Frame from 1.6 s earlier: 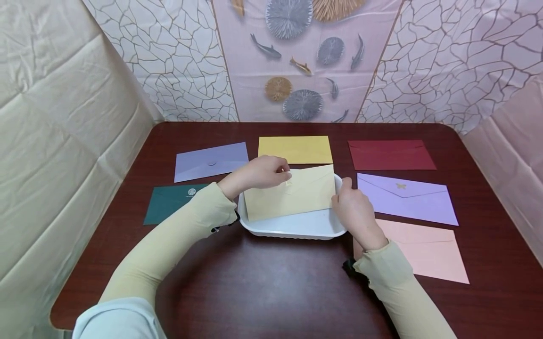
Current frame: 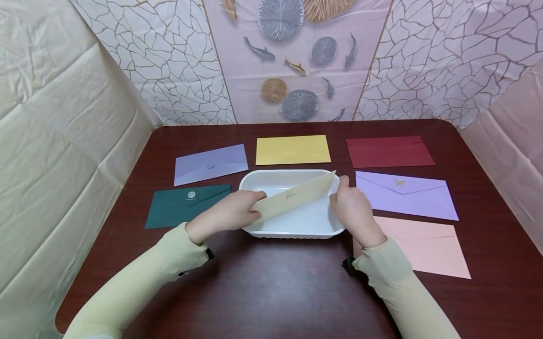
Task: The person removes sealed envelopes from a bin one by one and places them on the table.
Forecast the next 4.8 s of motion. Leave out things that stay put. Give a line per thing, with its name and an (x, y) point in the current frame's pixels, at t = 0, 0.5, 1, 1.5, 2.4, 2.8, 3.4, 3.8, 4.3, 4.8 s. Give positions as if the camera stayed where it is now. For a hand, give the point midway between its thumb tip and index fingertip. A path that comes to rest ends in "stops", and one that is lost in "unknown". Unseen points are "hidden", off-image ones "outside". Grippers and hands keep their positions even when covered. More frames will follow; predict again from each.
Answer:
cream envelope with gold deer emblem: (291, 201) (291, 201) (296, 193) (300, 187) (300, 187) (289, 190) (255, 199) (229, 201) (205, 206) (181, 206)
left hand: (270, 208) (267, 206) (275, 194) (281, 186) (285, 183) (274, 182) (239, 186) (210, 185) (180, 189) (152, 191)

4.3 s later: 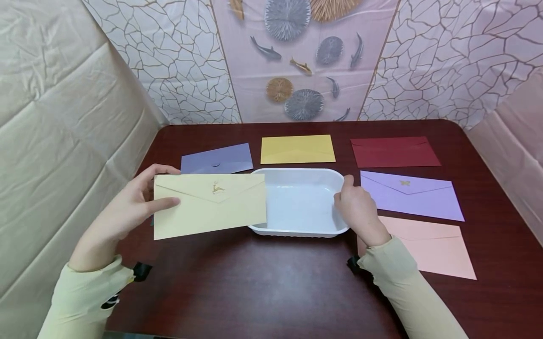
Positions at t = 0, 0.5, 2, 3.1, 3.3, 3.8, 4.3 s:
cream envelope with gold deer emblem: (211, 203) (188, 203) (220, 252) (233, 262) (234, 262) stops
left hand: (187, 186) (160, 188) (196, 231) (212, 239) stops

